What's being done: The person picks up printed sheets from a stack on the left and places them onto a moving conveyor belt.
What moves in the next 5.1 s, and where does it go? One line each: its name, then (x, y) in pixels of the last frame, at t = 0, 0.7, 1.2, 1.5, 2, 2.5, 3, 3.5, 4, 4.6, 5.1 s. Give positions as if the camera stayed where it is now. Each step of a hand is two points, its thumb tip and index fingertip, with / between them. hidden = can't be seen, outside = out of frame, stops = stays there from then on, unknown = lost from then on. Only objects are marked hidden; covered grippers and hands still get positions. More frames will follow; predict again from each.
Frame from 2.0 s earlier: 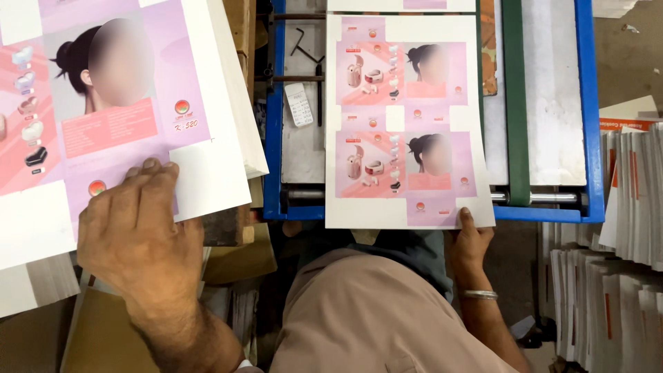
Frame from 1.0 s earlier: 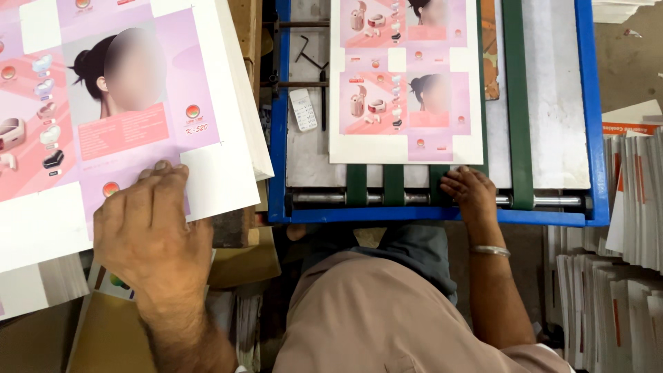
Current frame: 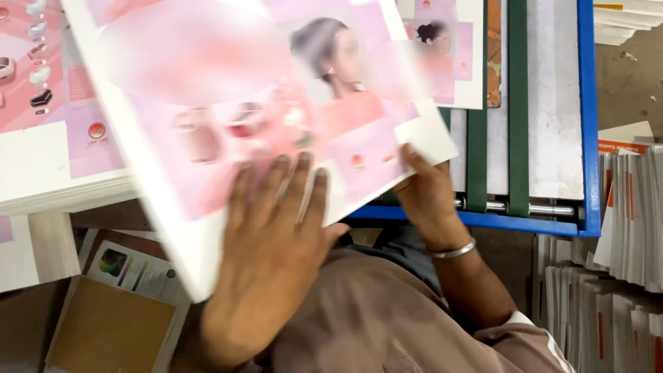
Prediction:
pink printed packaging sheet: (254, 98) (439, 96) (432, 126) (442, 101) (427, 69) (413, 41) (413, 41) (413, 41) (413, 41) (413, 41) hidden
pink printed packaging sheet: (47, 98) (119, 72) (130, 65) (127, 63) (116, 62) (114, 77) (102, 73) (180, 113) (393, 62) (410, 116) (412, 97)
pink printed packaging sheet: hidden hidden hidden hidden hidden hidden hidden (6, 123) (6, 123) (125, 75) (124, 68)
left hand: (336, 229)/(314, 176) (206, 164)/(189, 129) (205, 160)/(187, 140) (198, 165)/(188, 138) (203, 161)/(186, 136) (208, 161)/(191, 136) (169, 158)/(161, 120) (352, 227)/(337, 177) (228, 158)/(178, 107) (201, 157)/(182, 132) (201, 153)/(181, 135)
right hand: (409, 150)/(406, 130) (479, 192)/(485, 182) (461, 232)/(462, 224) (463, 208)/(465, 201) (464, 170)/(463, 166) (468, 179)/(459, 180) (431, 165)/(420, 160) (370, 160)/(355, 142) (473, 149)/(482, 144) (474, 219)/(477, 212) (470, 196)/(475, 192)

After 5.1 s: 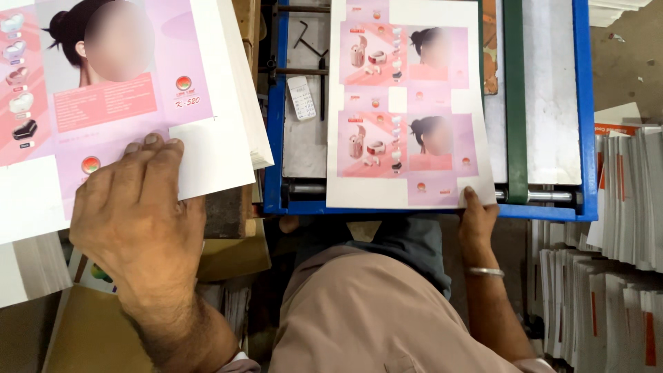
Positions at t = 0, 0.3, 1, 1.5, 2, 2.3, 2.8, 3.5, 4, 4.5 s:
pink printed packaging sheet: (410, 99) (409, 80) (422, 16) (422, 16) (422, 16) (422, 16) (422, 16) (422, 16) hidden hidden
pink printed packaging sheet: (104, 83) (102, 84) (96, 81) (90, 74) (73, 79) (81, 74) (202, 105) (430, 97) (410, 76) (410, 37)
pink printed packaging sheet: hidden hidden hidden hidden hidden hidden outside (101, 68) (104, 65) (87, 71)
left hand: (193, 166)/(170, 148) (189, 163)/(170, 145) (179, 199)/(154, 146) (167, 185)/(148, 152) (158, 196)/(138, 145) (149, 202)/(132, 155) (366, 224)/(353, 170) (197, 178)/(157, 135) (192, 186)/(165, 141) (191, 178)/(164, 144)
right hand: (469, 189)/(474, 185) (468, 163)/(478, 161) (468, 171)/(461, 169) (424, 185)/(417, 181) (516, 152)/(457, 127) (632, 159)/(567, 83) (389, 179)/(371, 150) (479, 182)/(485, 171) (461, 163)/(469, 158) (458, 119)/(455, 113)

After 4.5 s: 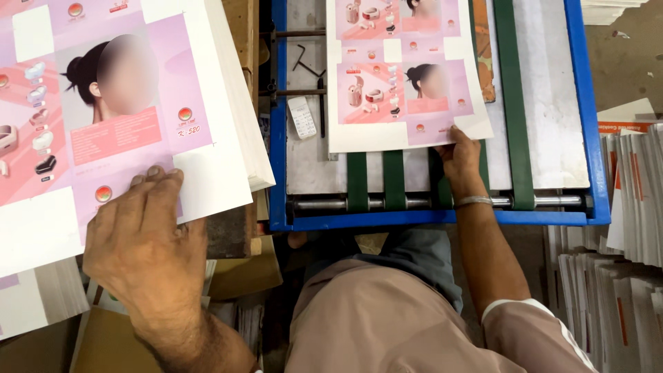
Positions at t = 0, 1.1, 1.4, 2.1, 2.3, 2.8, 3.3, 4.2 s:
pink printed packaging sheet: (402, 52) (439, 34) (439, 34) (439, 34) (439, 34) hidden hidden hidden
pink printed packaging sheet: (104, 114) (196, 135) (237, 130) (424, 110) (411, 121) (404, 93) (404, 64) (403, 33)
pink printed packaging sheet: hidden hidden (55, 180) (110, 114) (114, 107) stops
left hand: (199, 202)/(173, 173) (338, 220)/(332, 183) (370, 277)/(348, 224) (197, 217)/(173, 173) (194, 213)/(174, 176) (196, 210)/(177, 179) (192, 211)/(177, 182) (169, 220)/(164, 181)
right hand: (455, 127)/(452, 121) (390, 212)/(363, 186) (407, 167)/(398, 148) (486, 194)/(497, 184) (476, 206)/(482, 196) (466, 170)/(476, 171) (458, 147)/(453, 147) (425, 171)/(415, 165)

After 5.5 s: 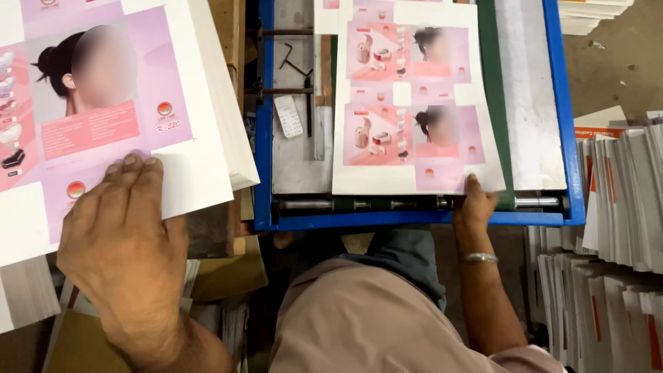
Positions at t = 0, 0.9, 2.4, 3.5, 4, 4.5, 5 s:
pink printed packaging sheet: (414, 94) (391, 77) (363, 2) (363, 2) (363, 2) hidden hidden
pink printed packaging sheet: (88, 104) (86, 108) (166, 149) (370, 127) (374, 96) (369, 71) (379, 14)
pink printed packaging sheet: hidden hidden hidden (76, 108) (69, 105) (72, 110) (59, 106)
left hand: (170, 203)/(148, 166) (164, 213)/(150, 174) (341, 261)/(319, 207) (174, 201)/(149, 176) (175, 205)/(152, 179) (169, 207)/(150, 181) (136, 216)/(105, 179)
right hand: (471, 174)/(476, 167) (449, 155)/(457, 154) (360, 185)/(346, 161) (462, 213)/(467, 203) (454, 181)/(460, 174) (449, 165)/(443, 165) (444, 183)/(437, 180)

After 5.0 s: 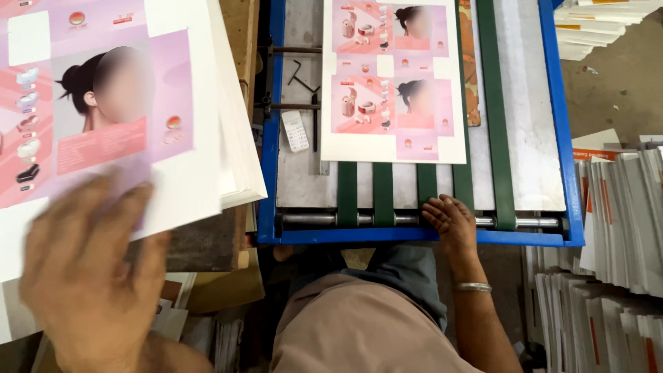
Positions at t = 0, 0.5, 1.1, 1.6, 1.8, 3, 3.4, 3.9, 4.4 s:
pink printed packaging sheet: (93, 114) (106, 113) (106, 102) (197, 126) (274, 118) (399, 88) (397, 66) (417, 29) (417, 29)
pink printed packaging sheet: hidden hidden hidden (25, 176) (25, 176) (102, 102) (97, 107) (97, 100) (91, 106)
left hand: (165, 220)/(140, 184) (182, 224)/(166, 181) (173, 227)/(162, 184) (336, 240)/(326, 193) (329, 287)/(305, 233) (194, 215)/(173, 165) (196, 201)/(177, 172) (191, 207)/(175, 170) (193, 219)/(176, 171)
right hand: (450, 198)/(442, 195) (425, 203)/(417, 198) (410, 200)/(400, 194) (383, 202)/(365, 199) (421, 169)/(414, 153) (454, 165)/(459, 171) (449, 146)/(448, 138) (452, 165)/(449, 162) (662, 131)/(595, 71)

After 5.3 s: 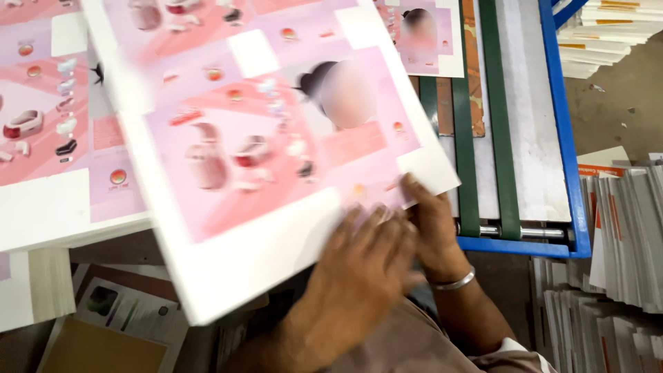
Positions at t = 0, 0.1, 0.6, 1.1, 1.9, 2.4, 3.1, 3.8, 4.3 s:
pink printed packaging sheet: (264, 109) (296, 103) (423, 123) (407, 104) (421, 34) stops
pink printed packaging sheet: (57, 130) (57, 130) (57, 130) (57, 130) (138, 83) (147, 86) (188, 112) (413, 109) (396, 127)
left hand: (422, 282)/(411, 225) (447, 325)/(450, 262) (300, 229)/(425, 228) (276, 227)/(229, 182) (202, 201)/(191, 165) (206, 223)/(190, 175) (285, 216)/(279, 166) (195, 210)/(179, 162) (188, 190)/(178, 172)
right hand: (410, 179)/(403, 167) (431, 171)/(430, 157) (468, 213)/(472, 203) (452, 184)/(457, 180) (447, 175)/(441, 174) (415, 185)/(405, 183) (374, 202)/(354, 179) (472, 189)/(478, 181) (454, 208)/(459, 205)

